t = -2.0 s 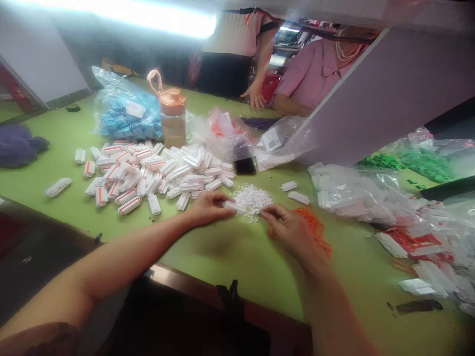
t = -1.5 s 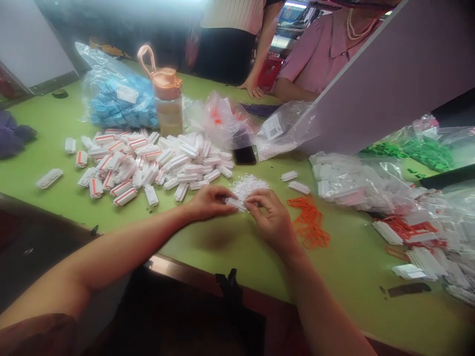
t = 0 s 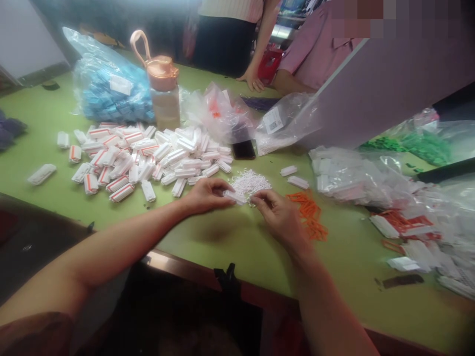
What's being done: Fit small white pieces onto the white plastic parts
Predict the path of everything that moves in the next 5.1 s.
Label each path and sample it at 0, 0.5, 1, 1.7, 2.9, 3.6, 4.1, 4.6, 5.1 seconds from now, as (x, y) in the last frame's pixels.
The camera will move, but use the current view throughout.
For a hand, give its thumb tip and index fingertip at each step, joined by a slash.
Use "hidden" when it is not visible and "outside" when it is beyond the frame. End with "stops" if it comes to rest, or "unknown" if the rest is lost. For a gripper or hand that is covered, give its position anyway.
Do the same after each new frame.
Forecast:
white oblong plastic part: (235, 196) (233, 201) (230, 196) (232, 195) (231, 189) (234, 199) (233, 203) (229, 197) (231, 183)
left hand: (235, 203)/(233, 194) (237, 210)/(235, 195) (234, 202)/(230, 193) (234, 201)/(229, 190) (235, 197)/(225, 186) (237, 207)/(230, 196) (238, 212)/(232, 201) (235, 204)/(229, 195) (233, 189)/(223, 180)
right hand: (252, 197)/(251, 201) (242, 198)/(242, 202) (238, 201)/(233, 196) (252, 196)/(252, 201) (254, 193)/(248, 192) (247, 196)/(246, 199) (238, 198)/(238, 201) (236, 203)/(229, 196) (235, 201)/(236, 203)

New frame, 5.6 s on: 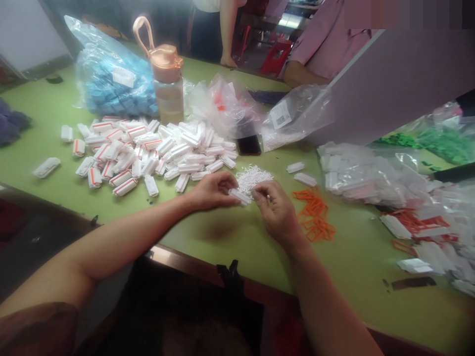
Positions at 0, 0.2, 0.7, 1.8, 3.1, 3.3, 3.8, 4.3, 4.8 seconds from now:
right hand: (255, 191)/(253, 195) (248, 195)/(245, 198) (244, 195)/(243, 198) (238, 198)/(232, 188) (259, 192)/(259, 198) (255, 194)/(254, 199) (251, 200)/(247, 197) (267, 194)/(263, 196) (261, 200)/(261, 203)

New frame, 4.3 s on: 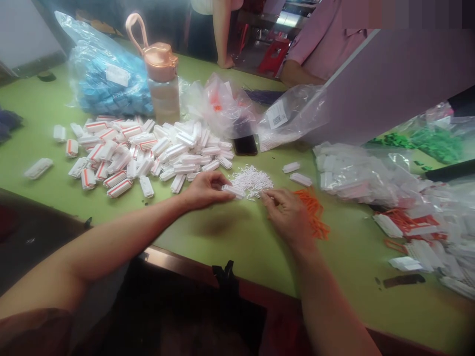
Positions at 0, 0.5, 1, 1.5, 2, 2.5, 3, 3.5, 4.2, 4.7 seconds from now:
right hand: (262, 195)/(259, 196) (256, 201)/(256, 204) (247, 196)/(246, 199) (248, 197)/(245, 196) (243, 201)/(236, 195) (249, 200)/(248, 201) (252, 201)/(251, 204) (251, 198)/(249, 200) (243, 202)/(239, 198) (247, 201)/(240, 189)

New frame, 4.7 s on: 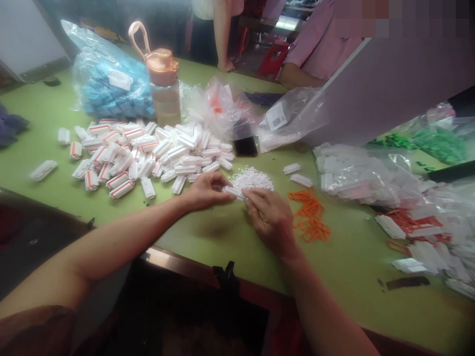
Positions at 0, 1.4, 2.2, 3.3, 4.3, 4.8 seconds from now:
right hand: (248, 201)/(241, 190) (252, 200)/(251, 203) (251, 200)/(249, 200) (251, 200)/(244, 192) (251, 198)/(248, 196) (250, 197)/(249, 198)

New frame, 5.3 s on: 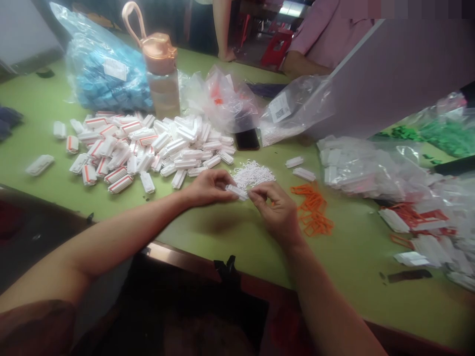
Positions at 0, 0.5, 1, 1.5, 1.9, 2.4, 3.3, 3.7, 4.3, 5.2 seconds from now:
left hand: (238, 198)/(233, 188) (239, 201)/(235, 191) (238, 195)/(232, 185) (236, 195)/(231, 184) (235, 193)/(231, 182) (234, 190)/(228, 179) (237, 198)/(235, 180) (238, 199)/(237, 181) (237, 199)/(235, 179) (238, 194)/(233, 184)
right hand: (250, 192)/(248, 194) (244, 193)/(241, 195) (257, 192)/(248, 179) (241, 198)/(235, 188) (244, 199)/(245, 180) (262, 188)/(257, 182) (240, 184)/(242, 189) (233, 185)/(235, 191) (232, 185)/(237, 185) (254, 186)/(254, 191)

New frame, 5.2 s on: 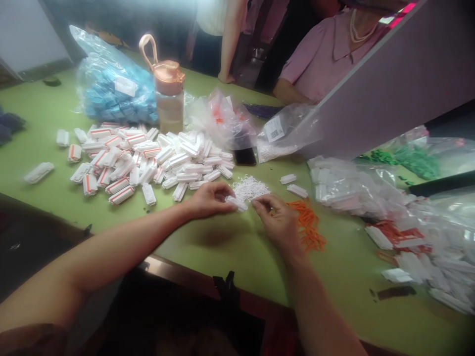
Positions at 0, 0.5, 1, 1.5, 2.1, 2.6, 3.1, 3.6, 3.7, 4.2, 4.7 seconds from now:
white oblong plastic part: (236, 202) (233, 206) (231, 205) (230, 203) (233, 189) (233, 192) (236, 197) (234, 204) stops
left hand: (239, 209)/(233, 198) (239, 217)/(235, 206) (238, 214)/(233, 205) (237, 211)/(233, 203) (235, 196)/(227, 186) (235, 198)/(228, 189) (237, 204)/(231, 194) (240, 214)/(234, 203) (240, 215)/(234, 204) (240, 213)/(233, 203) (239, 211)/(233, 199)
right hand: (254, 201)/(253, 206) (239, 206)/(238, 209) (238, 209)/(234, 206) (235, 209)/(230, 201) (246, 203)/(244, 205) (258, 207)/(255, 208) (253, 203)/(253, 209) (241, 202)/(240, 205) (241, 201)/(240, 205) (240, 203)/(236, 204) (249, 209)/(238, 199)

